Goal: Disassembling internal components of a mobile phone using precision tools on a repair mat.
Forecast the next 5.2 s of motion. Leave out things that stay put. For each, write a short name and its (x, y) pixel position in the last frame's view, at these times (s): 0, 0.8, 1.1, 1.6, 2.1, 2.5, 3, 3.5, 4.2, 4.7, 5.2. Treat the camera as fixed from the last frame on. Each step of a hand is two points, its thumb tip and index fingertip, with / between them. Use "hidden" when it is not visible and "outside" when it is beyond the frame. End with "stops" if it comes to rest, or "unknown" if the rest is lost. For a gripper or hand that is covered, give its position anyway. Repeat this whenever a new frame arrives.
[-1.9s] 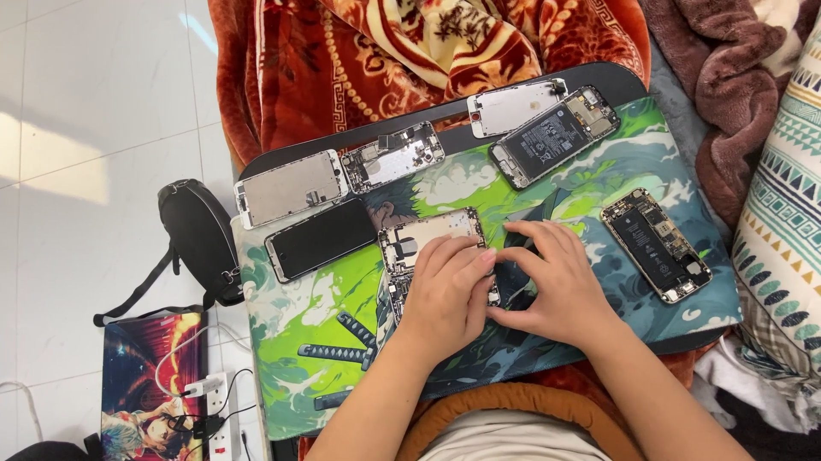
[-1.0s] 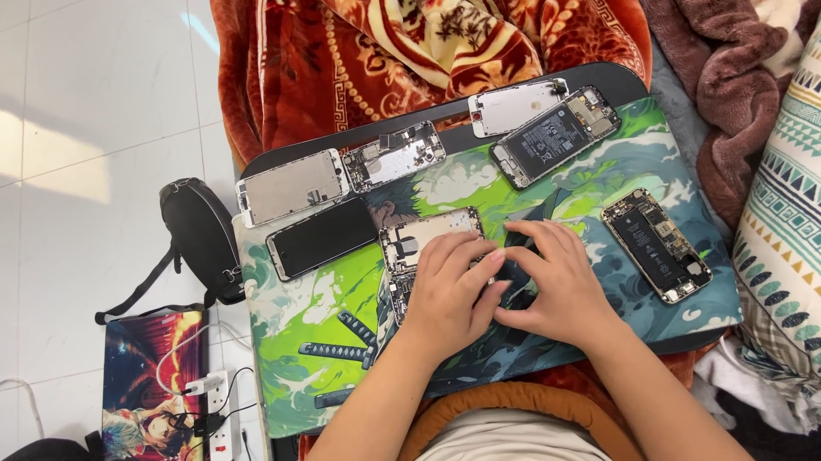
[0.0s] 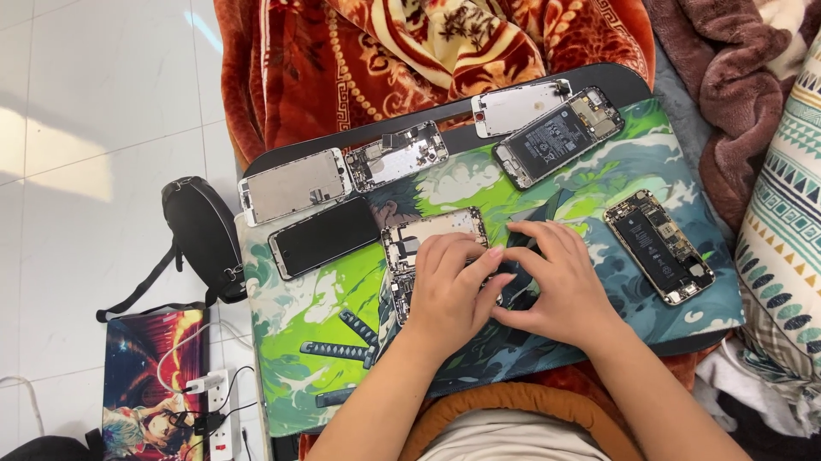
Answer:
small silver precision screwdriver: hidden hidden hidden hidden hidden (453, 243) (437, 229) (433, 227) (411, 227) stops
left hand: (509, 271)/(503, 242) (505, 276)/(513, 246) (499, 270)/(500, 243) (494, 272)/(499, 246) (490, 270)/(498, 244) (459, 252)/(452, 221) (443, 240)/(421, 201) (442, 239)/(411, 204) (430, 236)/(387, 208) stops
right hand: (490, 307)/(500, 258) (491, 308)/(502, 257) (493, 308)/(499, 258) (493, 308)/(498, 258) (494, 309)/(497, 258) (492, 311)/(499, 262) (489, 312)/(496, 263) (487, 286)/(496, 255) (448, 242)/(454, 241) stops

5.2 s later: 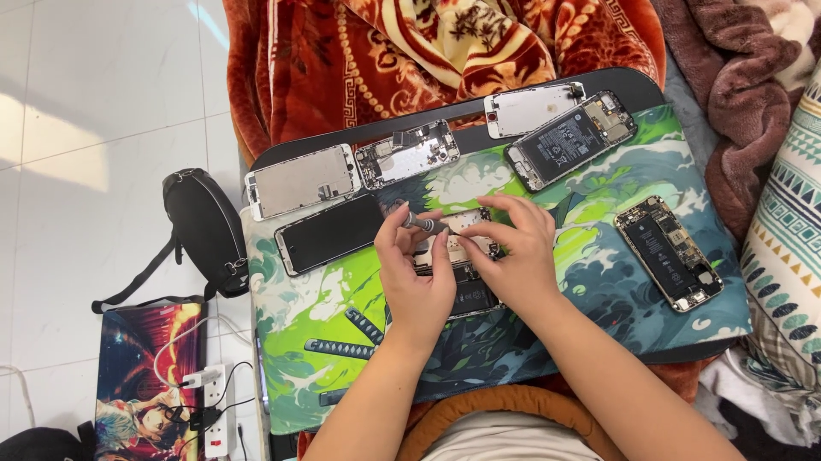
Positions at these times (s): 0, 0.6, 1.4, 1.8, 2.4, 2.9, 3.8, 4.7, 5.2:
small silver precision screwdriver: (430, 225) (434, 226) (443, 230) (452, 235) (455, 234) (450, 235) (449, 235) (473, 253) (499, 265)
left hand: (445, 235)/(405, 205) (449, 236)/(411, 207) (456, 241)/(428, 210) (464, 239)/(447, 214) (460, 239)/(451, 212) (464, 238)/(446, 214) (463, 240)/(442, 215) (490, 266)/(466, 232) (509, 275)/(505, 241)
right hand: (462, 237)/(464, 236) (461, 238)/(464, 236) (462, 241)/(466, 241) (464, 243)/(467, 245) (465, 244)/(464, 242) (467, 246)/(464, 246) (465, 246)/(463, 247) (506, 316)/(511, 257) (507, 310)/(512, 261)

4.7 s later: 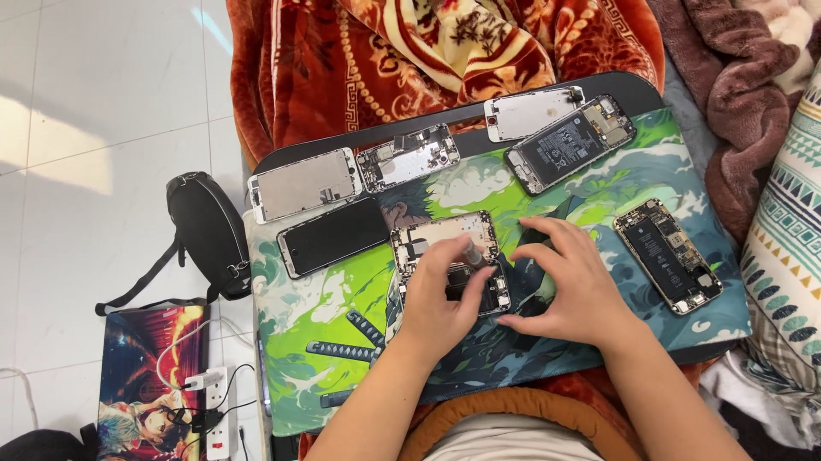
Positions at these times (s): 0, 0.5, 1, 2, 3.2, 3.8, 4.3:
small silver precision screwdriver: (472, 256) (498, 268) (500, 269) (494, 267) (499, 269) (502, 270) (505, 275)
left hand: (489, 269)/(465, 235) (508, 278)/(503, 244) (508, 279)/(507, 245) (504, 276)/(494, 245) (509, 279)/(503, 247) (509, 279)/(508, 245) (510, 284)/(514, 252)
right hand: (506, 319)/(510, 260) (507, 313)/(511, 263) (507, 311)/(512, 262) (507, 289)/(507, 286) (504, 309)/(510, 278) stops

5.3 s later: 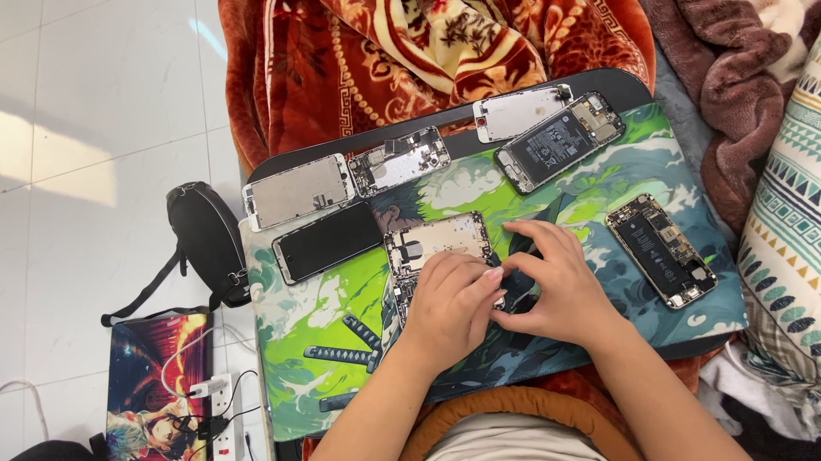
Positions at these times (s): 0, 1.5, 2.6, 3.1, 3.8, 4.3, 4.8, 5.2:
small silver precision screwdriver: hidden hidden hidden hidden hidden hidden (493, 280) (420, 240)
left hand: (501, 287)/(505, 265) (511, 285)/(497, 266) (516, 286)/(506, 259) (512, 281)/(502, 257) (515, 283)/(501, 256) (513, 283)/(506, 258) (509, 282)/(499, 260) (432, 246)/(408, 226)

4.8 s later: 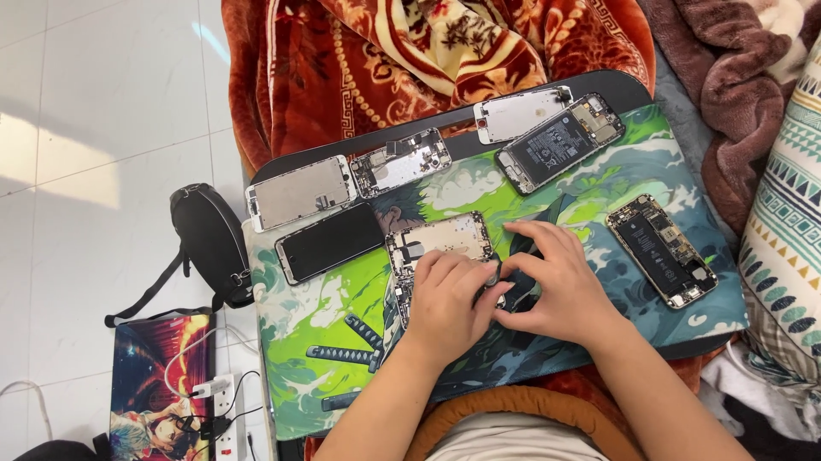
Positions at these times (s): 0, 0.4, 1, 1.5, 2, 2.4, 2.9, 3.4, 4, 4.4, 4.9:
small silver precision screwdriver: (491, 279) (419, 240) (427, 236) (410, 234) (394, 234) (395, 233) (399, 235) (407, 235) (416, 234) (422, 236) (448, 246)
left hand: (507, 282)/(497, 260) (431, 246)/(407, 226) (438, 243)/(417, 217) (428, 239)/(387, 218) (414, 236)/(361, 220) (413, 236)/(361, 219) (420, 237)/(369, 219) (426, 238)/(376, 220) (435, 242)/(394, 214) (440, 246)/(400, 217) (465, 254)/(435, 221)
right hand: (498, 311)/(504, 276) (492, 314)/(502, 277) (493, 314)/(502, 279) (488, 282)/(495, 264) (443, 247)/(448, 243) (444, 249)/(448, 246) (449, 247)/(450, 246) (452, 247)/(450, 246) (451, 248)/(449, 247) (458, 278)/(459, 233) (494, 320)/(500, 261)

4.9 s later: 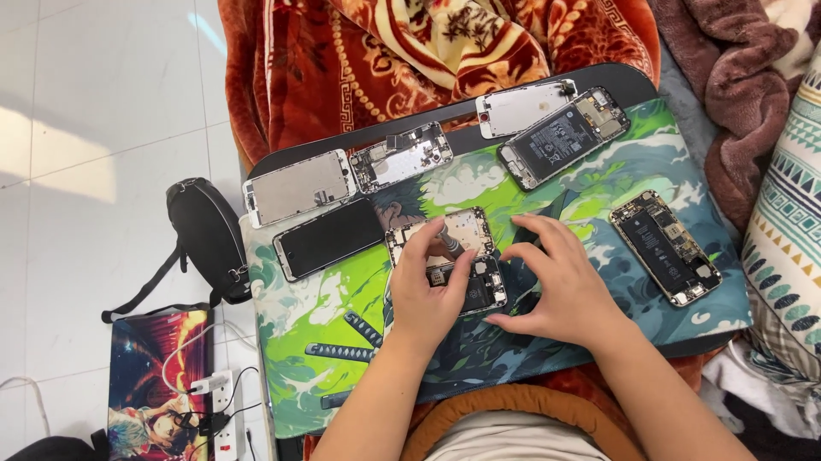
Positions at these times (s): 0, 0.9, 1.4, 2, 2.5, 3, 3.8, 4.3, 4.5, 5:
small silver precision screwdriver: (450, 243) (473, 253) (473, 254) (478, 257) (484, 266) (493, 272) (494, 272) (494, 271) (494, 271) hidden
left hand: (468, 252)/(438, 217) (490, 260)/(467, 225) (490, 259)/(467, 224) (495, 263)/(476, 228) (501, 273)/(490, 243) (500, 277)/(497, 250) (504, 279)/(508, 259) (500, 279)/(510, 261) (507, 274)/(496, 248) (510, 278)/(502, 253)

